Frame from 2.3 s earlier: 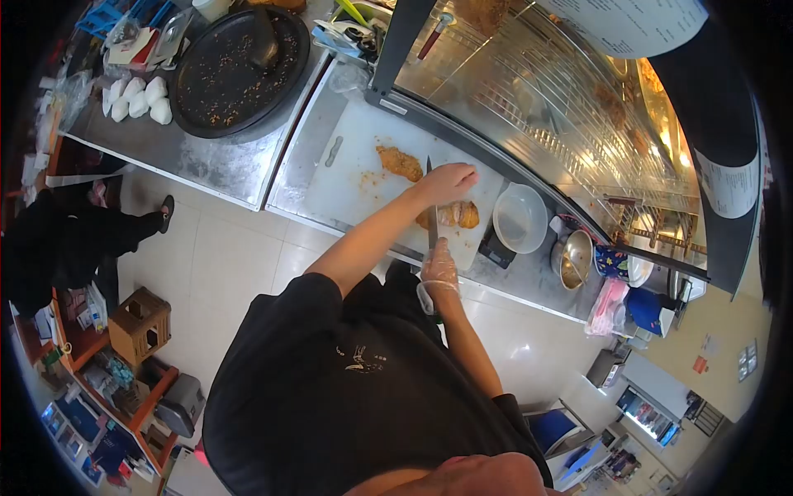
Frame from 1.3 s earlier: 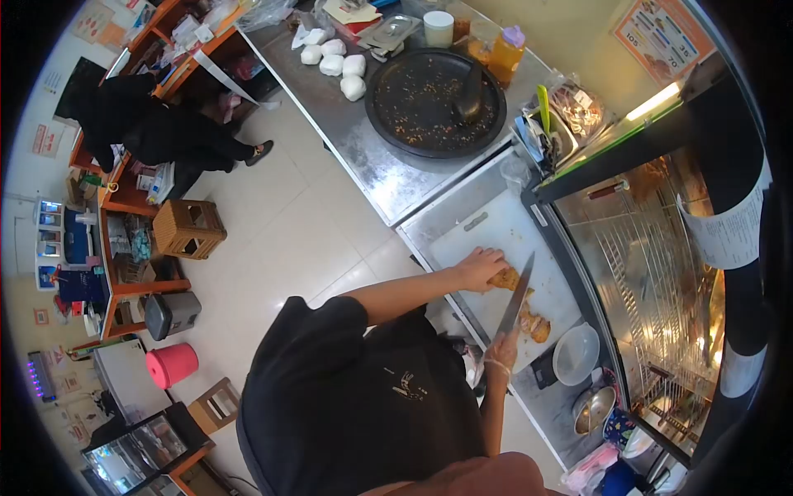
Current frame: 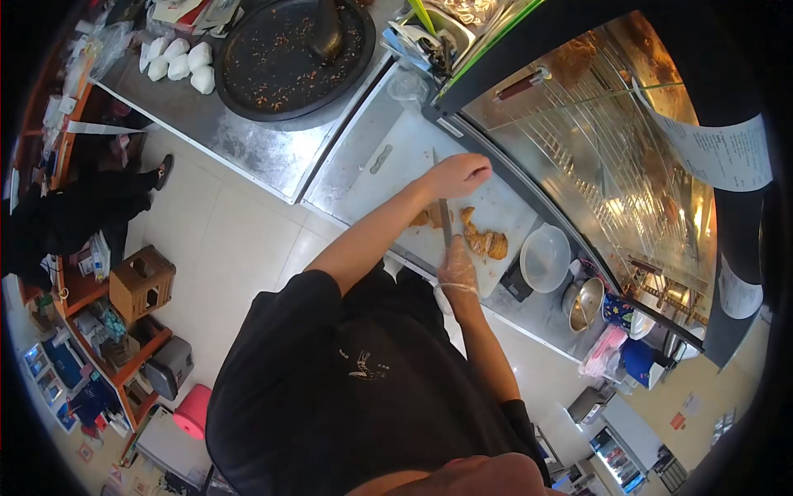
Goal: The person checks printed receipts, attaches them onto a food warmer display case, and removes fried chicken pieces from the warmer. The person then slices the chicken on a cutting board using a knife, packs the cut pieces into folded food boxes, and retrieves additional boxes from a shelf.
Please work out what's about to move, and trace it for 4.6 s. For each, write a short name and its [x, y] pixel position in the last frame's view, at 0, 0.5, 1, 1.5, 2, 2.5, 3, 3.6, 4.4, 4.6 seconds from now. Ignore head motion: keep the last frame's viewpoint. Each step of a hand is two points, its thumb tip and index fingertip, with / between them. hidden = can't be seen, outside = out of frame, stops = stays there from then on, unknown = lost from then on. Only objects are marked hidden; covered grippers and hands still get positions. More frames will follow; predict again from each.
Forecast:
green-handled knife: [445, 217] [439, 211] [447, 205] [424, 213] [423, 202] [408, 204] [410, 206] [414, 192] [453, 174] [464, 190]
left hand: [488, 174]/[484, 172] [478, 168]/[472, 168] [485, 171]/[477, 170] [458, 177]/[447, 180] [459, 159]/[452, 164] [435, 154]/[431, 164] [385, 216]/[385, 213] [388, 221]/[386, 217] [355, 290]/[355, 281] [354, 321]/[352, 312]
right hand: [448, 254]/[452, 243] [447, 245]/[450, 231] [448, 240]/[454, 223] [422, 250]/[430, 235] [426, 236]/[432, 226] [411, 241]/[416, 205] [411, 237]/[413, 208] [416, 236]/[423, 207] [478, 201]/[481, 183] [443, 252]/[446, 235]

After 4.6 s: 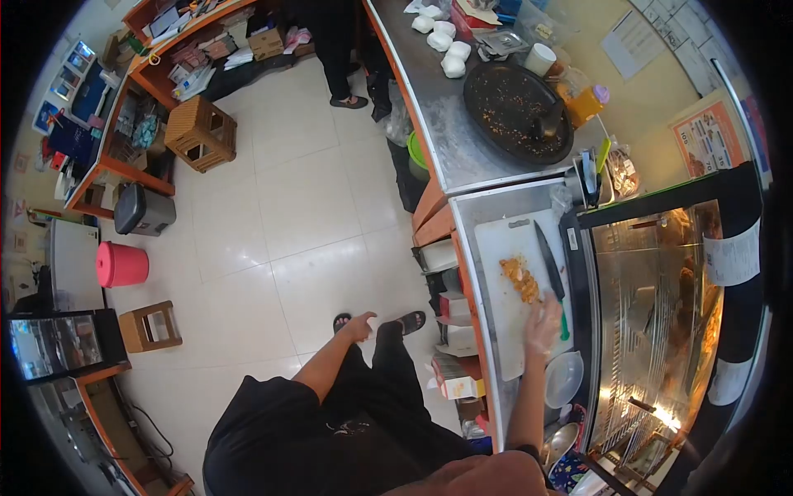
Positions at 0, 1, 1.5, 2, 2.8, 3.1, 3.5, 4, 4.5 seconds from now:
orange and blue katsu box: hidden hidden [468, 342] [467, 335] [470, 340] [472, 352] [357, 337] [403, 214] [432, 104]
orange and blue katsu box: hidden hidden hidden [472, 342] [475, 346] [477, 359] [369, 334] [416, 215] [489, 175]
left hand: [373, 326]/[376, 318] [362, 339]/[366, 334] [457, 351]/[458, 345] [457, 337]/[453, 336] [467, 347]/[466, 346] [447, 355]/[453, 352] [351, 351]/[368, 354] [389, 235]/[414, 237] [384, 97]/[410, 100]
right hand: [537, 304]/[548, 292] [434, 384]/[432, 383] [440, 387]/[439, 387] [458, 345]/[456, 350] [456, 356]/[458, 356] [453, 370]/[456, 367] [363, 349]/[375, 347] [398, 249]/[410, 248] [520, 222]/[520, 221]

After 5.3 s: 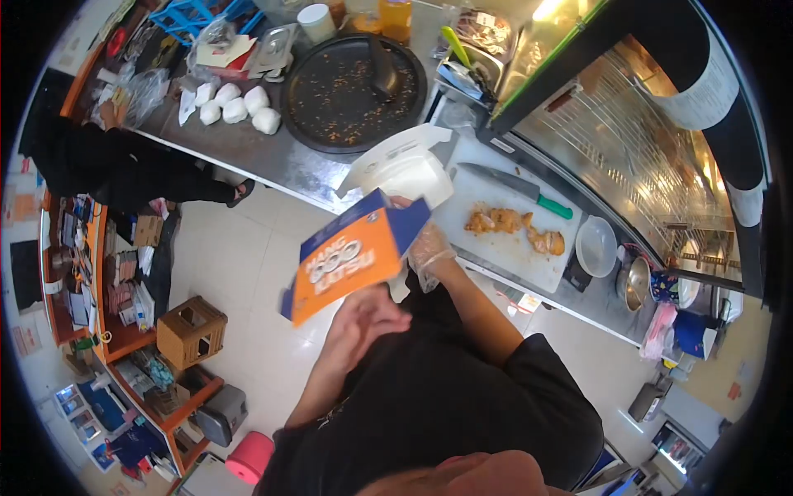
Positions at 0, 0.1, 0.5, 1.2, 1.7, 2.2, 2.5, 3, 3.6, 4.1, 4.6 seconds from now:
fried chicken cutlet: [545, 239] [545, 239] [545, 239] [545, 239] [545, 239] [545, 239] [544, 241] [538, 234] [542, 231] [512, 207] [409, 174]
fried chicken cutlet: [494, 221] [494, 221] [494, 221] [502, 218] [449, 239] [440, 237] [435, 237] [432, 240] [413, 242] [346, 249] [326, 246]
orange and blue katsu box: [353, 260] [378, 250] [377, 282] [400, 246] [431, 245] [441, 236] [436, 238] [432, 242] [406, 245] [328, 258] [300, 260]
left hand: [365, 317]/[375, 295] [358, 329]/[349, 302] [335, 284]/[331, 275] [363, 261]/[364, 256] [398, 260]/[398, 254] [389, 265]/[383, 250] [386, 267]/[381, 253] [380, 269]/[378, 258] [361, 278]/[358, 265] [314, 299]/[309, 292] [300, 299]/[295, 295]
right hand: [396, 235]/[397, 202] [418, 236]/[414, 209] [446, 246]/[450, 223] [490, 216]/[496, 205] [448, 246]/[439, 226] [536, 226]/[554, 216] [516, 238]/[525, 230] [519, 229]/[542, 214] [536, 225]/[541, 217] [514, 182]/[514, 178] [409, 175]/[409, 158]

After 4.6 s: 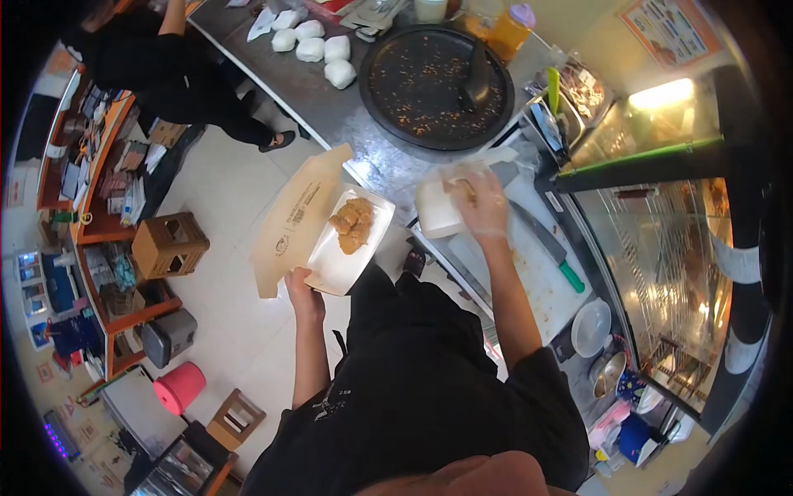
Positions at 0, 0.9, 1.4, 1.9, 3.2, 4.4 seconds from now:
fried chicken cutlet: [463, 191] [364, 122] [316, 94] [276, 25] hidden hidden
fried chicken cutlet: [352, 224] [273, 100] [241, 65] [223, 43] hidden hidden
orange and blue katsu box: [331, 233] [241, 95] [213, 62] [204, 42] [232, 15] [232, 15]
orange and blue katsu box: [450, 198] [479, 205] [312, 100] [267, 31] hidden hidden
left hand: [306, 268]/[301, 261] [249, 132]/[252, 129] [223, 92]/[225, 93] [220, 59]/[216, 61] [347, 263]/[351, 259] [399, 360]/[396, 355]
right hand: [465, 193]/[472, 177] [469, 214]/[479, 206] [324, 88]/[328, 80] [290, 17]/[293, 18] [490, 285]/[488, 276] [704, 363]/[708, 360]

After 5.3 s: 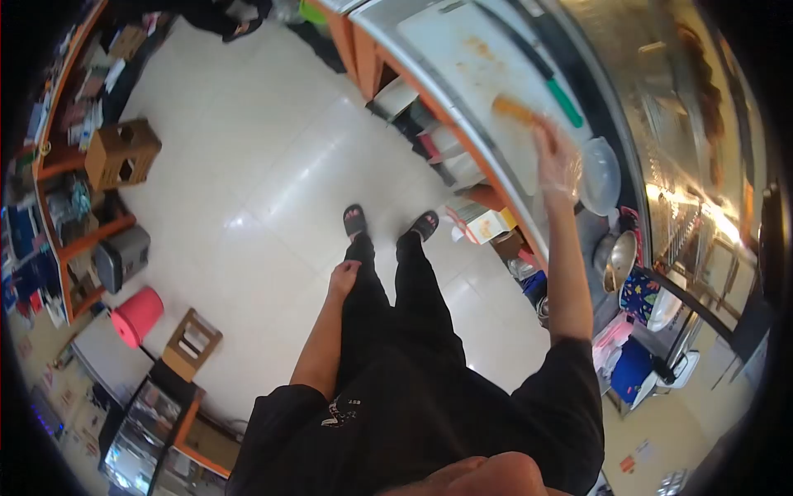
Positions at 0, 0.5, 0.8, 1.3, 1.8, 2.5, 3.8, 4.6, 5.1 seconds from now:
fried chicken cutlet: [517, 112] [491, 69] stops
small green and orange food box: hidden hidden hidden hidden hidden [461, 267] [405, 280] [385, 271] [391, 277]
small yellow food box: hidden hidden hidden hidden hidden hidden [420, 268] [479, 248] [514, 214]
left hand: [357, 265]/[358, 263] [365, 277]/[360, 269] [481, 239]/[477, 215] [512, 234]/[509, 213] [516, 236]/[514, 215] [466, 261]/[465, 244] [408, 282]/[409, 262] [368, 261]/[385, 253] [372, 260]/[392, 254]
right hand: [537, 134]/[541, 120] [468, 248]/[472, 237] [496, 292]/[497, 287] [525, 315]/[524, 311] [520, 308]/[518, 304] [509, 299]/[507, 295] [418, 277]/[417, 280] [496, 251]/[494, 243] [525, 226]/[522, 220]

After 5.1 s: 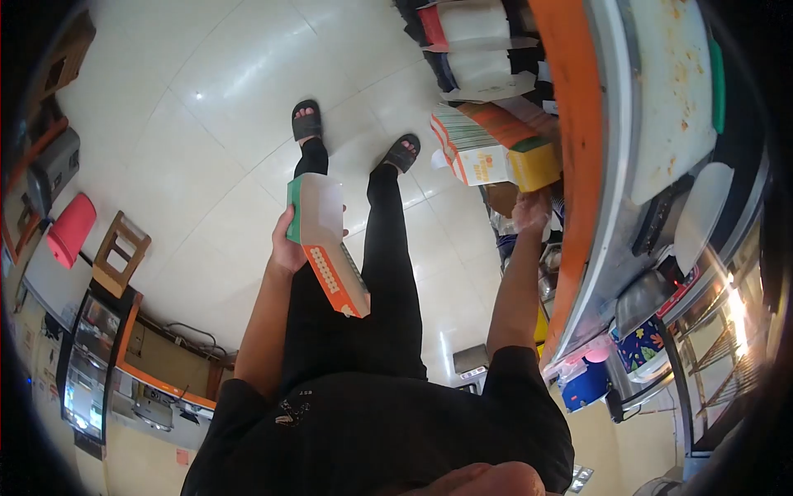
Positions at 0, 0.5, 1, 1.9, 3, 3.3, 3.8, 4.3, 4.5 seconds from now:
green-handled knife: hidden hidden hidden hidden hidden hidden [675, 11] [704, 41] [680, 31]
small green and orange food box: [321, 226] [277, 241] outside hidden hidden hidden hidden hidden hidden
left hand: [286, 202]/[327, 190] [209, 216]/[260, 198] unknown
right hand: [543, 189]/[541, 179] [494, 236]/[487, 232] unknown

